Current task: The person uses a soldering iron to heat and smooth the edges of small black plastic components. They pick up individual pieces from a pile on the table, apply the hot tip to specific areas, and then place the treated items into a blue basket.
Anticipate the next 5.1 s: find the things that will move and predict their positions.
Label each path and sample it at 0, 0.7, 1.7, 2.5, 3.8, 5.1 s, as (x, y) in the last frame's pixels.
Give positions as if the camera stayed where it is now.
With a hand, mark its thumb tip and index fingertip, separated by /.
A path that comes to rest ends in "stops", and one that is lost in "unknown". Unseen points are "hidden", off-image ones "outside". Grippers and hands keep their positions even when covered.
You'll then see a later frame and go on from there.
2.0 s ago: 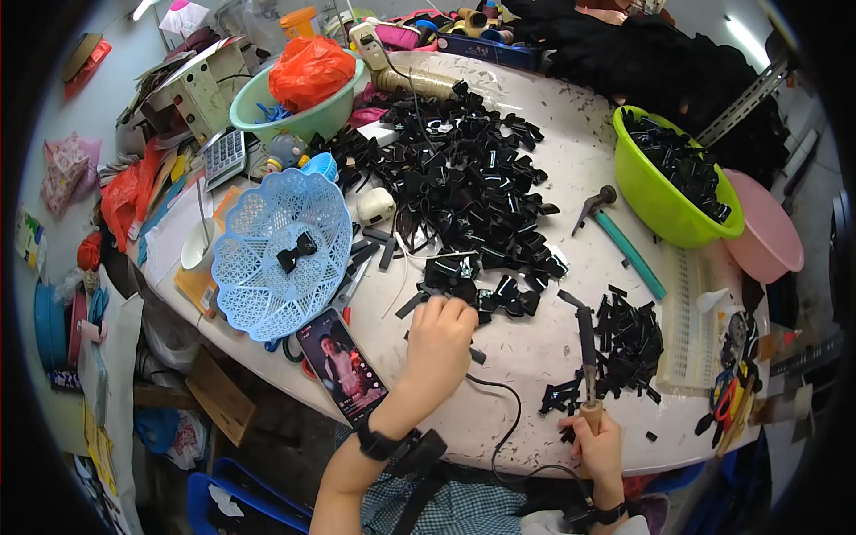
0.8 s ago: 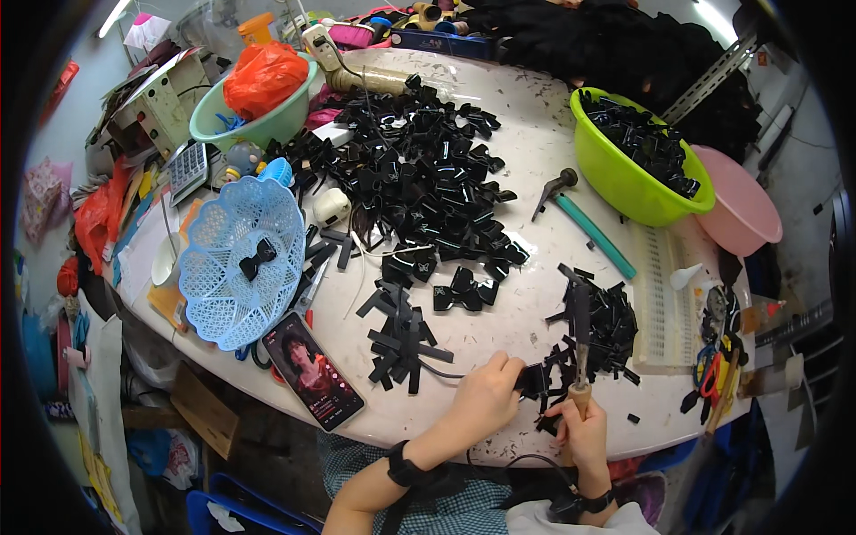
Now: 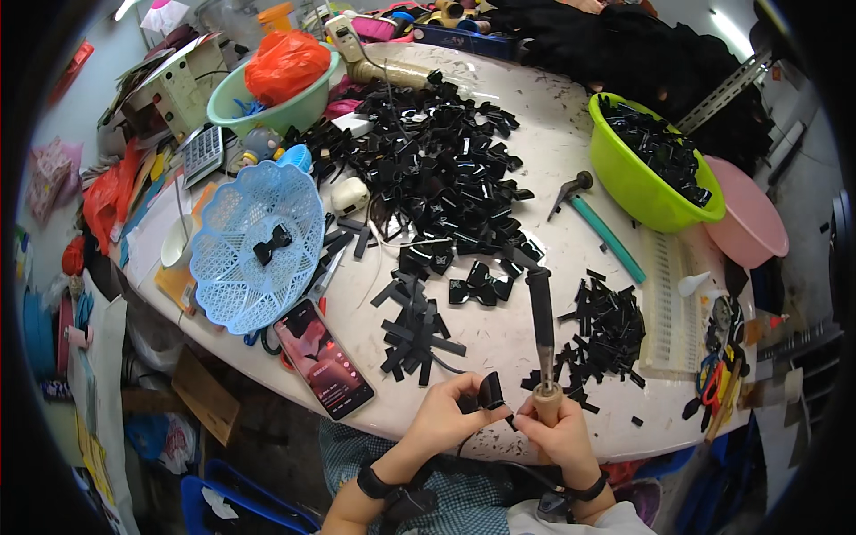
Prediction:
soldering iron with wooden handle: (546, 352) (541, 348) (520, 342) (527, 401) (575, 370) (515, 362)
glossy black bow: (487, 393) (483, 399) (489, 400) (426, 375) (400, 361) (476, 442)
short black ribbon strip: (512, 421) (492, 406) (492, 404) (430, 377) hidden (491, 426)
left hand: (507, 410)/(494, 401) (478, 411)/(481, 386) (479, 415)/(478, 392) (425, 382)/(424, 365) (401, 362)/(404, 348) (480, 439)/(489, 434)
right hand: (518, 420)/(526, 413) (502, 416)/(514, 410) (496, 410)/(507, 402) (531, 443)/(547, 434) (555, 419)/(560, 422) (501, 432)/(503, 419)

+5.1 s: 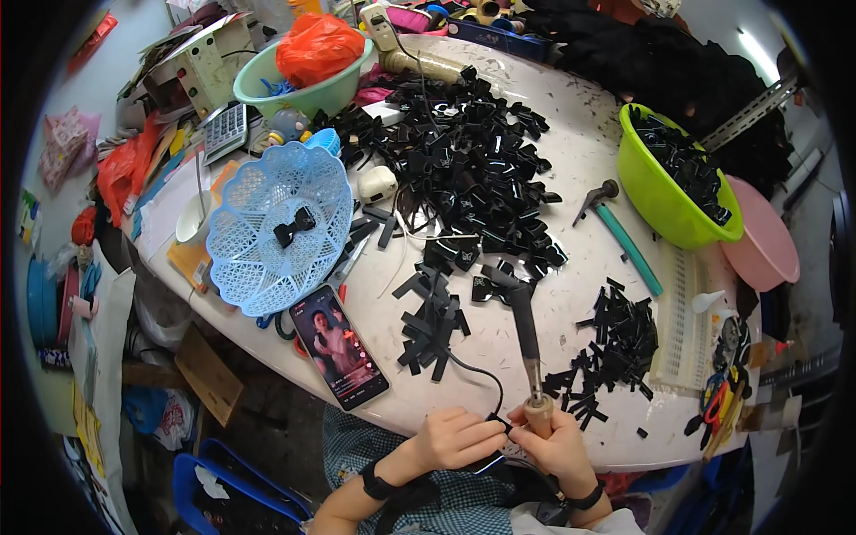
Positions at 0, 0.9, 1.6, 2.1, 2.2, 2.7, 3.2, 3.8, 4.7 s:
soldering iron with wooden handle: (531, 364) (534, 374) (527, 383) (520, 384) (517, 383) (522, 378) (567, 351) (561, 372) (559, 364)
glossy black bow: (490, 443) (463, 419) (466, 412) (473, 412) (473, 412) (475, 414) (447, 380) (485, 417) (467, 416)
short black ribbon strip: (503, 427) (498, 416) (503, 427) (504, 428) (505, 428) (506, 435) (523, 419) hidden hidden
left hand: (491, 440)/(501, 434) (493, 419)/(498, 410) (497, 416)/(496, 413) (500, 419)/(496, 413) (500, 421)/(497, 413) (504, 423)/(507, 414) (481, 379)/(472, 361) (511, 443)/(504, 436) (484, 415)/(494, 405)
right hand: (513, 433)/(515, 420) (504, 425)/(511, 418) (510, 427)/(511, 419) (513, 422)/(518, 423) (514, 423)/(519, 423) (515, 428)/(515, 417) (534, 414)/(532, 415) (520, 438)/(518, 421) (527, 432)/(530, 429)

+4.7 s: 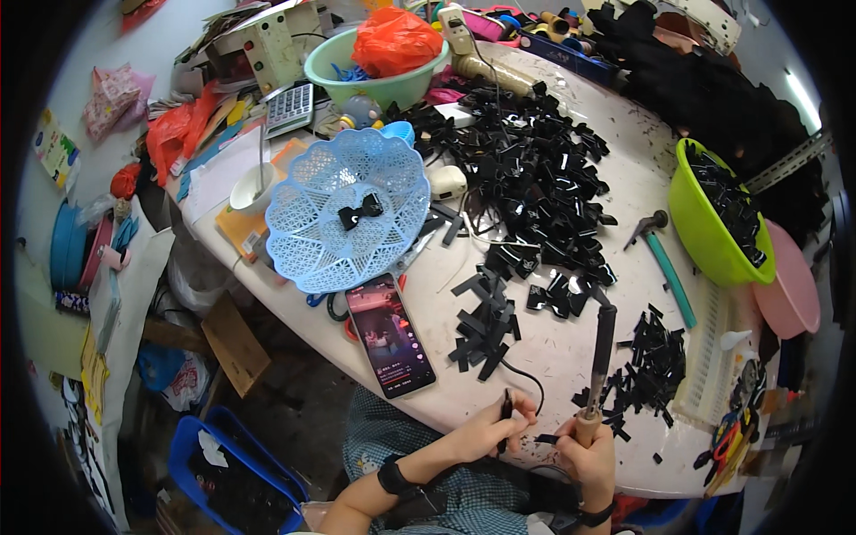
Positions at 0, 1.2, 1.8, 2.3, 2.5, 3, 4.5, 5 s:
soldering iron with wooden handle: (598, 379) (583, 370) (570, 359) (573, 363) (580, 359) (588, 368) (593, 366) (582, 409)
glossy black bow: (506, 417) (526, 414) (530, 414) (528, 422) (531, 429) (538, 426) (532, 434) (508, 409)
short black ribbon strip: (547, 439) (532, 425) (526, 421) (525, 427) (526, 434) (534, 435) (530, 442) (508, 411)
left hand: (523, 418)/(532, 410) (522, 431)/(526, 403) (528, 433)/(534, 411) (518, 421)/(520, 423) (518, 427)/(518, 428) (527, 434)/(525, 431) (521, 442)/(528, 426) (505, 418)/(510, 402)
right hand: (558, 440)/(560, 438) (548, 429)/(557, 418) (535, 423)/(552, 410) (533, 429)/(551, 415) (534, 436)/(549, 423) (540, 431)/(558, 421) (538, 442)/(555, 431) (560, 452)/(574, 444)

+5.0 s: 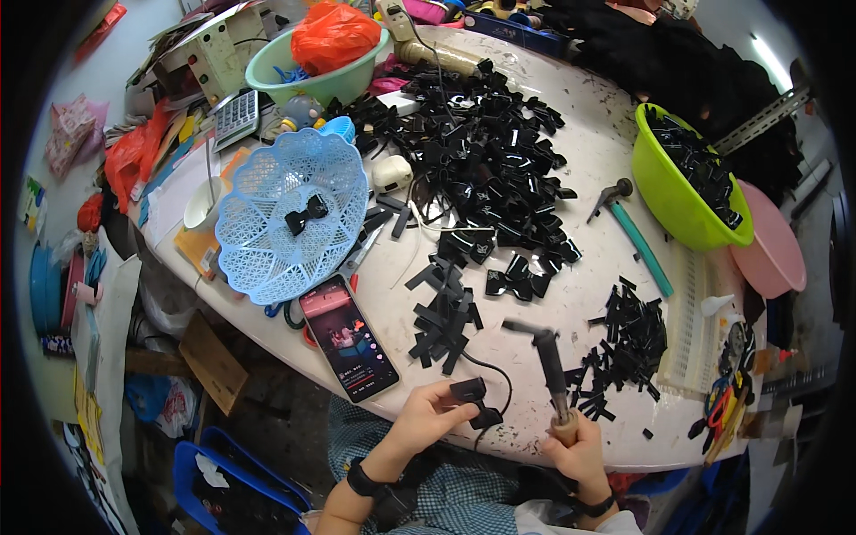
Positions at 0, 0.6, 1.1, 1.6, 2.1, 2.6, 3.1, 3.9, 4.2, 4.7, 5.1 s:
soldering iron with wooden handle: (558, 393) (545, 419) (540, 420) (593, 392) (561, 390) (565, 385) (567, 383) (571, 381) (578, 379) (579, 379) (593, 375)
glossy black bow: (476, 403) (462, 387) (462, 388) (435, 381) (434, 374) (270, 237) stops
bunch of black bows: hidden hidden hidden hidden hidden hidden hidden hidden (496, 199) (509, 217) (536, 305)
short black ribbon strip: (479, 404) (464, 389) (464, 390) hidden hidden hidden hidden hidden hidden hidden hidden
left hand: (476, 412)/(480, 394) (461, 394)/(462, 378) (459, 394)/(460, 377) (435, 380)/(439, 371) (427, 375)/(433, 363) (473, 297)/(475, 275) (478, 268)/(471, 227) (445, 230)/(443, 190) (502, 228)/(490, 161) (486, 228)/(497, 206) (518, 327)/(541, 277)
right hand: (540, 440)/(554, 430) (553, 461)/(577, 451) (550, 461)/(579, 450) (579, 441)/(588, 439) (555, 436)/(557, 440) (556, 431)/(557, 437) (555, 430)/(557, 436) (553, 431)/(558, 437) (556, 428)/(559, 436) (557, 427)/(560, 435) (565, 424)/(565, 434)

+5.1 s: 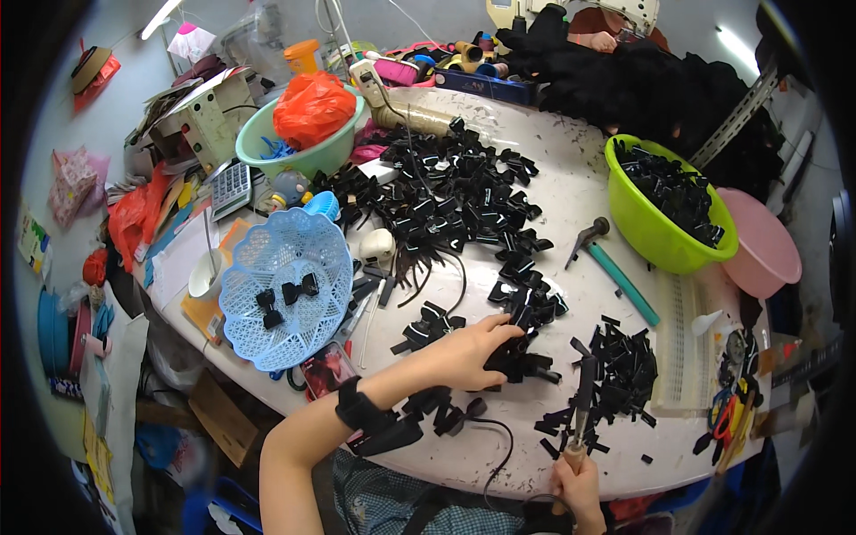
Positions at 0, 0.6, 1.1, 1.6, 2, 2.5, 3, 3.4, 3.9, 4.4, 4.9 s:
soldering iron with wooden handle: (582, 412) (581, 411) (583, 409) (587, 392) (569, 365) (595, 388) (551, 376) (552, 369) (556, 370) (560, 372) (554, 401)
glossy black bow: hidden hidden (485, 379) (470, 400) (471, 445) (482, 444) (487, 440) (484, 436) (483, 433) (480, 433) (468, 439)
bunch of black bows: (516, 356) (509, 377) stops
short black ribbon strip: hidden hidden hidden hidden (561, 418) (531, 453) (491, 446) (487, 441) (487, 439) (485, 439) (472, 441)
left hand: (500, 377)/(519, 330) (432, 392)/(427, 382) (472, 389)/(477, 369) (460, 396)/(468, 373) (471, 451)/(474, 434) (481, 453)/(482, 441) (485, 452)/(486, 443) (481, 449)/(485, 438) (481, 448)/(483, 437) (486, 449)/(484, 438) (469, 444)/(471, 433)
right hand: (558, 460)/(560, 469) (557, 460)/(559, 469) (558, 459)/(561, 466) (564, 449)/(574, 448) (565, 416)/(578, 409) (536, 459)/(558, 457) (500, 451)/(521, 445) (496, 443)/(510, 442) unknown

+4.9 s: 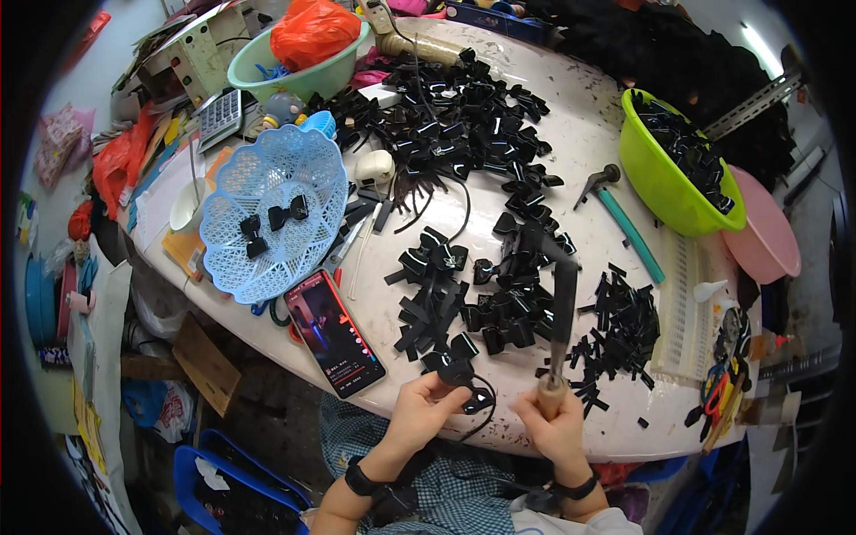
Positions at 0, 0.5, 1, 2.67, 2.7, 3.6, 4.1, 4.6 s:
soldering iron with wooden handle: (559, 348) (534, 414) (529, 416) (568, 367) (569, 366) (517, 344) (535, 342) (561, 333)
glossy black bow: (465, 385) (440, 381) (441, 382) (404, 319) (398, 318) (475, 405) (479, 406) (483, 406)
short black ribbon strip: (469, 388) (443, 385) (444, 386) hidden hidden hidden hidden hidden
left hand: (466, 391)/(468, 379) (437, 387)/(442, 377) (438, 387)/(443, 377) (403, 333)/(394, 319) (399, 329)/(388, 313) (492, 418)/(483, 400) (497, 421)/(482, 408) (489, 419)/(486, 412)
right hand: (517, 403)/(527, 400) (546, 456)/(572, 445) (541, 457)/(565, 443) (560, 415)/(563, 419) (560, 414)/(564, 419) (500, 410)/(501, 406) (504, 410)/(503, 414) (516, 407)/(514, 411)

